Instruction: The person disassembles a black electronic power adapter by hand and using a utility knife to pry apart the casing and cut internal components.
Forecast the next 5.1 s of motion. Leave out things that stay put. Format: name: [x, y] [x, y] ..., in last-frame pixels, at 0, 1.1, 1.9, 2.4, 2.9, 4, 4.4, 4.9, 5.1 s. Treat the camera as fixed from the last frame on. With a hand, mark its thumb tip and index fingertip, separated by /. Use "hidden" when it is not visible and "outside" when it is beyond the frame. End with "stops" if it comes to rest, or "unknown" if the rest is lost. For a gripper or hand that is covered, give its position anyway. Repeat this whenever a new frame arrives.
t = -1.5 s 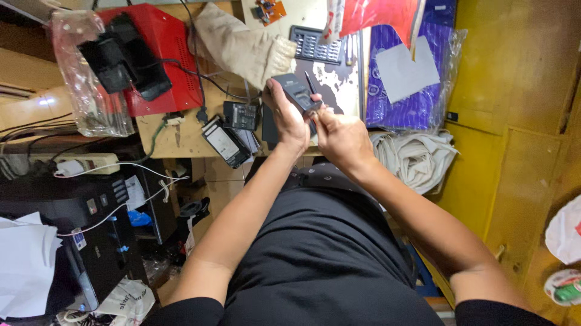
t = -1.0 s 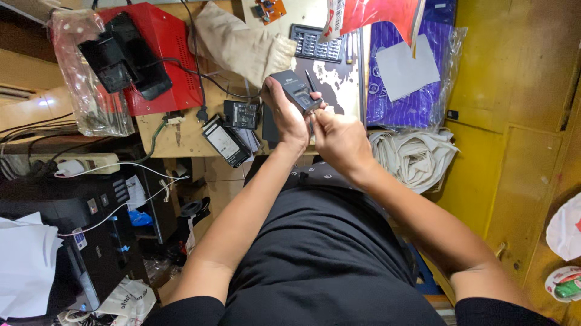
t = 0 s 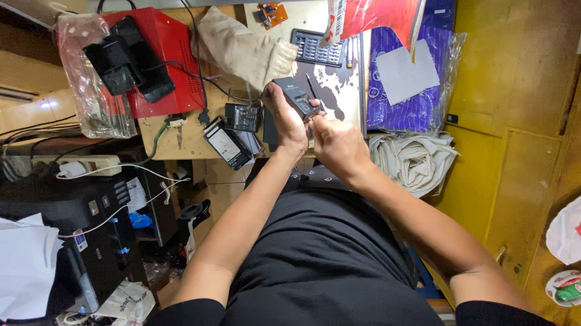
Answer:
black power adapter: [297, 98] [295, 98] [295, 97] [295, 96] [289, 96] [289, 102] [298, 104] [304, 106] [305, 113]
small screwdriver with amber handle: hidden hidden hidden hidden [320, 162] [338, 120] [346, 104] [339, 108] [343, 111]
left hand: [269, 85]/[280, 85] [269, 88]/[277, 83] [280, 83]/[277, 79] [283, 84]/[277, 75] [268, 83]/[270, 83] [260, 87]/[274, 84] [298, 112]/[280, 99] [292, 109]/[280, 102] [304, 120]/[271, 94]
right hand: [313, 125]/[319, 131] [306, 127]/[301, 132] [309, 125]/[304, 129] [307, 124]/[301, 132] [307, 134]/[295, 131] [329, 131]/[325, 129] [323, 108]/[339, 102] [312, 114]/[317, 94] [316, 123]/[334, 106]

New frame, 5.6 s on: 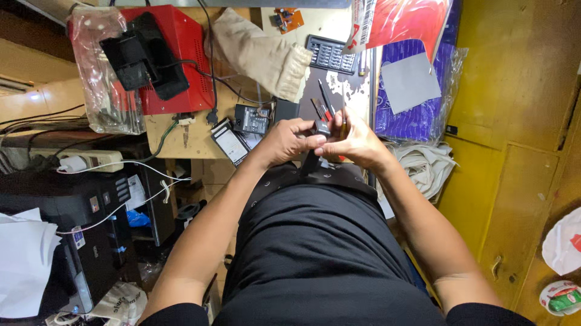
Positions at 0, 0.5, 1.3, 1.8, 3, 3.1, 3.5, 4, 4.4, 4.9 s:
black power adapter: [317, 143] [319, 127] [323, 122] [317, 147] [312, 146] [306, 144] [309, 152] [308, 153] [315, 143] [318, 139]
small screwdriver with amber handle: [343, 127] [353, 126] [348, 125] [344, 149] hidden hidden [324, 145] [331, 159] [338, 154] [338, 157]
left hand: [322, 142]/[323, 129] [323, 151]/[326, 116] [321, 143]/[289, 99] [319, 156]/[324, 146] [318, 162]/[309, 127] [313, 153]/[300, 124] [316, 156]/[305, 137] [323, 163]/[298, 138] [333, 155]/[302, 130] [333, 157]/[305, 113]
right hand: [321, 154]/[338, 125] [337, 145]/[349, 125] [327, 124]/[343, 118] [321, 167]/[328, 149] [333, 137]/[329, 159] [343, 140]/[344, 153] [329, 153]/[328, 147] [336, 163]/[331, 161] [344, 155]/[336, 155] [343, 159]/[336, 157]

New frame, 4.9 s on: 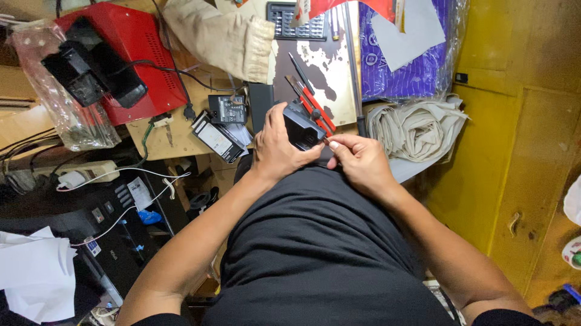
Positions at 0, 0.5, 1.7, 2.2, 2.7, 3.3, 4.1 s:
black power adapter: [302, 127] [303, 114] [292, 110] [287, 110] [271, 124] [273, 137] [284, 145]
small screwdriver with amber handle: [328, 142] [329, 132] [320, 130] [317, 130] [316, 119] [298, 160] [327, 128]
left hand: [321, 144]/[284, 101] [321, 133]/[281, 81] [317, 133]/[267, 78] [314, 129]/[265, 80] [237, 125]/[289, 101] [234, 134]/[299, 113] [256, 151]/[298, 118]
right hand: [333, 144]/[327, 143] [333, 134]/[324, 134] [321, 132]/[314, 141] [322, 133]/[319, 138] [323, 124]/[318, 121] [304, 167]/[303, 157] [315, 144]/[314, 131]

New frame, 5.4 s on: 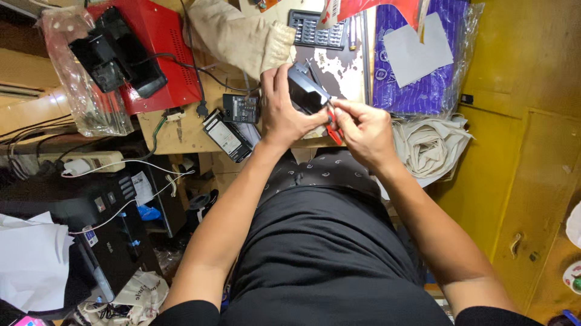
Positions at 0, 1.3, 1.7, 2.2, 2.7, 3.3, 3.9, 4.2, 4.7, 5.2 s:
black power adapter: [306, 89] [310, 86] [314, 90] [315, 91] [313, 93] [311, 95] [315, 112] [316, 112] [316, 104] [316, 103]
small screwdriver with amber handle: [332, 110] [331, 104] hidden hidden hidden hidden [321, 135] [324, 127] [329, 113] [335, 98]
left hand: [326, 109]/[289, 62] [324, 106]/[296, 57] [317, 111]/[309, 58] [318, 118]/[310, 60] [314, 119]/[305, 63] [317, 116]/[302, 65] [311, 139]/[316, 85] [312, 135]/[320, 79] [315, 129]/[314, 74] [324, 127]/[313, 74]
right hand: [339, 111]/[333, 101] [335, 106]/[333, 99] [335, 112]/[330, 105] [338, 120]/[332, 117] [339, 126]/[334, 122] [334, 124]/[331, 120] [326, 133]/[324, 131] [325, 127]/[325, 123] [330, 127]/[327, 123] [325, 114]/[318, 109]

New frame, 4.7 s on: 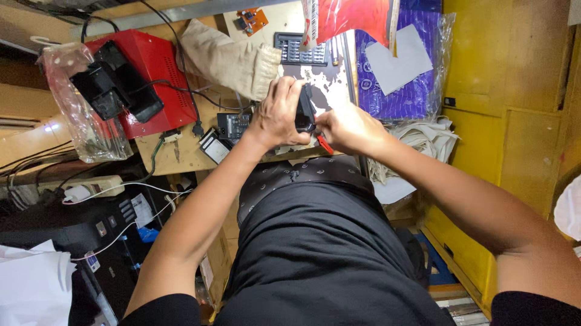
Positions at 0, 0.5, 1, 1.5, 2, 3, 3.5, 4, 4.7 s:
black power adapter: [305, 110] [304, 108] [302, 103] [296, 93] [294, 94] [293, 100] [288, 95] [293, 97] [301, 105]
small screwdriver with amber handle: [318, 117] [323, 102] [322, 103] [316, 109] [311, 104] [312, 107] [308, 103] [310, 103] [319, 110]
left hand: [306, 134]/[301, 81] [314, 130]/[300, 80] [304, 121]/[287, 73] [305, 107]/[298, 95] [304, 109]/[293, 94] [304, 117]/[274, 87] [298, 114]/[276, 83] [304, 112]/[297, 95] [299, 114]/[309, 113]
right hand: [320, 131]/[317, 127] [314, 118]/[308, 114] [313, 116]/[307, 111] [327, 110]/[318, 112] [316, 108]/[312, 109] [315, 113]/[316, 107] [311, 107]/[306, 113] [309, 107]/[310, 101] [310, 130]/[308, 121]

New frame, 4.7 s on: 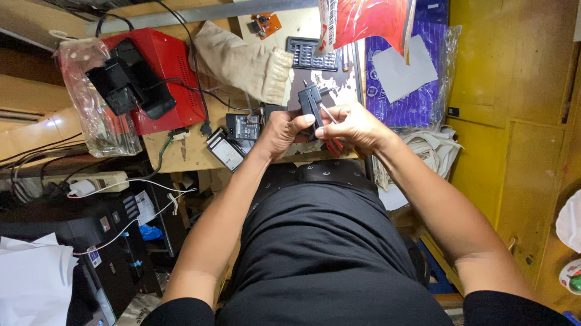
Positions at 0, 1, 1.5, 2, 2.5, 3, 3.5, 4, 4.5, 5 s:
black power adapter: [311, 109] [301, 103] [287, 95] [290, 95] [296, 99] [306, 112] [312, 115] [312, 117] [312, 118] [317, 122]
small screwdriver with amber handle: [329, 114] [318, 113] [311, 112] hidden hidden hidden hidden hidden hidden [363, 125]
left hand: [310, 117]/[318, 117] [296, 105]/[293, 91] [298, 106]/[283, 85] [316, 110]/[275, 78] [320, 112]/[280, 79] [303, 104]/[300, 93] [304, 111]/[311, 114] [300, 109]/[311, 111] [316, 124]/[318, 105] [307, 119]/[313, 115]
right hand: [319, 134]/[317, 125] [321, 99]/[328, 115] [316, 119]/[316, 112] [328, 126]/[326, 117] [329, 130]/[324, 116] [316, 141]/[317, 91] [318, 135]/[306, 95] [316, 137]/[305, 95] [321, 122]/[315, 93] [315, 120]/[315, 96]

